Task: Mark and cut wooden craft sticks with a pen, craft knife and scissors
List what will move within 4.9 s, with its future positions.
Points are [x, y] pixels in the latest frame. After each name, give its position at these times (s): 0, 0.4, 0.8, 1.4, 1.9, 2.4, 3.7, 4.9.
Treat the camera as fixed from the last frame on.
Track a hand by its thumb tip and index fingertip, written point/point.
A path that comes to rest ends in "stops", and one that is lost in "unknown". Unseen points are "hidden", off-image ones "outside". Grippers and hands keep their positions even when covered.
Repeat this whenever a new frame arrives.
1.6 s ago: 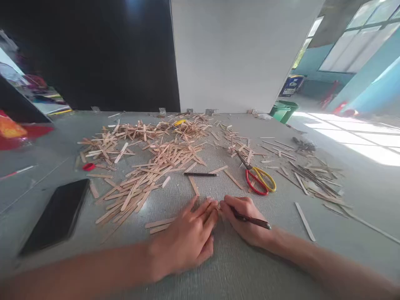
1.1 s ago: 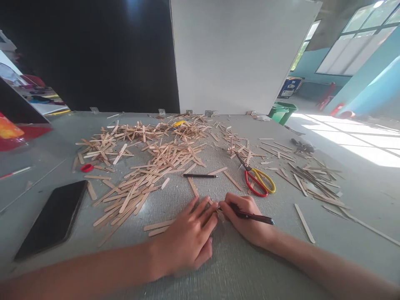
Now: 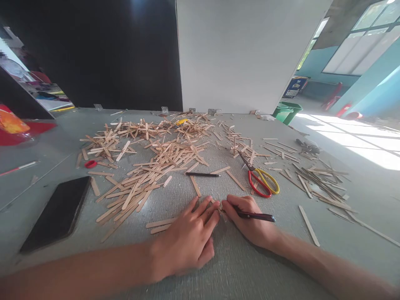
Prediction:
right hand: [222, 203]/[237, 216] [224, 201]/[236, 215] [222, 201]/[232, 215] [222, 202]/[236, 215] [222, 202]/[236, 216] [224, 203]/[238, 216] [222, 200]/[230, 211] [224, 201]/[237, 215]

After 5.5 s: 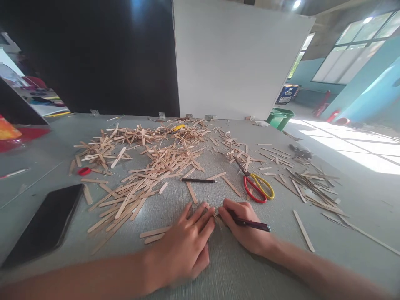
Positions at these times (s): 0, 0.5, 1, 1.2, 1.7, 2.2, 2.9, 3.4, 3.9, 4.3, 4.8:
craft knife: [248, 223] [244, 221] [246, 201] [248, 179] [246, 167] [238, 191] [227, 205] [227, 217] [229, 220] [223, 222] [218, 220]
short wooden craft stick: [216, 214] [210, 217] [203, 217] [209, 182] [206, 177] [207, 178] [207, 210] [209, 220] [212, 224] [208, 224] [206, 224]
left hand: [208, 244]/[217, 221] [202, 229]/[214, 215] [192, 215]/[194, 222] [201, 193]/[200, 203] [196, 186]/[194, 205] [192, 188]/[181, 215] [202, 204]/[194, 223] [208, 215]/[196, 230] [214, 219]/[200, 238] [212, 222]/[199, 237] [209, 222]/[196, 238]
right hand: [219, 208]/[233, 221] [215, 217]/[223, 212] [227, 196]/[223, 182] [251, 181]/[247, 155] [256, 183]/[244, 175] [276, 203]/[258, 188] [250, 205]/[234, 210] [236, 220]/[227, 222] [235, 221]/[229, 226] [236, 222]/[230, 230] [236, 224]/[228, 233]

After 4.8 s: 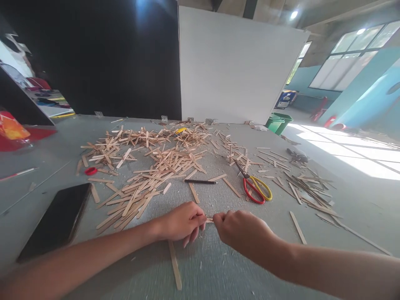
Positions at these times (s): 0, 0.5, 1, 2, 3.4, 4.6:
craft knife: [220, 219] [215, 218] [213, 218] [221, 200] [217, 211] [220, 210]
short wooden craft stick: [209, 221] [210, 219] [209, 220] [208, 195] [210, 198] [215, 199]
left hand: [212, 219]/[200, 233] [210, 218]/[201, 233] [212, 219]/[199, 234] [202, 200]/[201, 214] [211, 212]/[215, 197] [209, 218]/[217, 196]
right hand: [237, 222]/[230, 230] [232, 219]/[227, 223] [231, 218]/[225, 223] [237, 208]/[228, 199] [219, 221]/[226, 229] [216, 212]/[230, 228]

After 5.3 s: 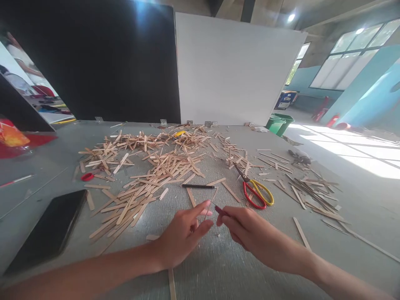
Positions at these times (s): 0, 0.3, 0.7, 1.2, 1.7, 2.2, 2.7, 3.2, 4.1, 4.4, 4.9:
craft knife: [221, 212] [220, 219] [220, 221] [215, 221] [213, 221] [214, 222] [222, 212] [228, 196] [224, 192] [221, 200] [221, 196]
short wooden craft stick: [212, 200] [216, 208] [216, 213] [214, 210] [213, 210] [214, 212] [208, 203] [216, 194] [215, 191] [215, 198] [215, 194]
left hand: [211, 217]/[213, 213] [209, 215]/[207, 233] [208, 224]/[206, 236] [207, 220]/[199, 237] [207, 220]/[197, 238] [206, 223]/[198, 241] [205, 217]/[208, 212] [197, 209]/[204, 204] [194, 213]/[204, 208] stops
right hand: [221, 217]/[224, 233] [223, 221]/[231, 240] [214, 236]/[228, 244] [212, 228]/[223, 240] [213, 223]/[221, 237] [207, 234]/[217, 250] [225, 216]/[217, 220] [248, 206]/[227, 196] [242, 202]/[221, 191] [243, 209]/[219, 194] [234, 206]/[219, 193]

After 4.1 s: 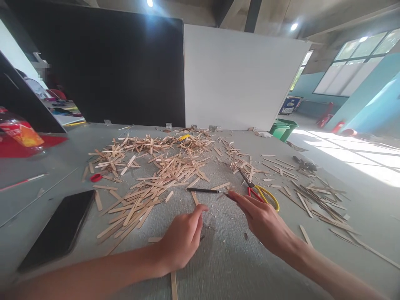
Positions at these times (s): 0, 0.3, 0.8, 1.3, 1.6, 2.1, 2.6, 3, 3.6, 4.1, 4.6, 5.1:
craft knife: [230, 197] [227, 205] [227, 201] [232, 202] [235, 199] [224, 207] [224, 219] [224, 226] [223, 227] [229, 220] [226, 216] [226, 216]
short wooden craft stick: [221, 196] [220, 202] [221, 199] [224, 197] [227, 194] [216, 198] [216, 207] [219, 213] [219, 214] [207, 205] [216, 203] [216, 202]
left hand: [201, 217]/[210, 212] [201, 217]/[210, 214] [201, 215]/[209, 214] [201, 215]/[209, 214] [200, 215]/[209, 213] [214, 223]/[214, 210] [207, 218]/[205, 230] [209, 225]/[202, 239] [210, 226]/[203, 239] [207, 215]/[197, 231] [211, 214]/[210, 229] [210, 212]/[208, 229]
right hand: [248, 207]/[227, 195] [249, 215]/[225, 198] [240, 211]/[224, 197] [238, 209]/[225, 195] [240, 208]/[226, 194] [227, 213]/[217, 210] [230, 224]/[227, 238] [224, 231]/[236, 249] [220, 243]/[233, 251] [243, 234]/[236, 235] [230, 218]/[230, 241] [229, 217]/[229, 239]

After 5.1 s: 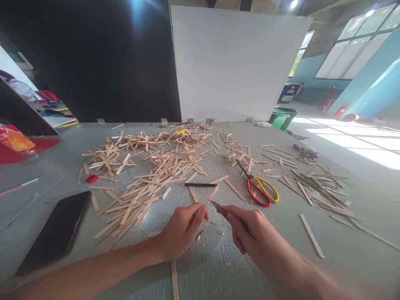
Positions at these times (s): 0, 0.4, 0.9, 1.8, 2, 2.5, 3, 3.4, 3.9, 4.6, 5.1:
craft knife: [222, 211] [222, 211] [222, 211] [218, 218] [217, 220] [217, 219] [217, 220] [218, 225] [221, 232] [219, 235] [255, 201]
short wooden craft stick: [212, 197] [212, 197] [213, 197] [217, 208] [217, 209] [217, 208] [218, 208] [215, 212] [214, 241] [214, 229] [206, 218]
left hand: [206, 208]/[205, 225] [206, 207]/[206, 225] [206, 209]/[205, 226] [208, 221]/[202, 235] [207, 221]/[203, 236] [208, 221]/[203, 236] [210, 221]/[208, 235] [220, 225]/[220, 203] [224, 270]/[228, 219] [212, 248]/[225, 228] [211, 228]/[211, 202]
right hand: [225, 212]/[226, 234] [224, 212]/[221, 231] [226, 213]/[227, 234] [216, 224]/[226, 240] [215, 225]/[224, 240] [212, 224]/[222, 240] [215, 223]/[224, 241] [223, 229]/[227, 243] [226, 234]/[230, 254] [228, 234]/[229, 252] [255, 204]/[254, 215]

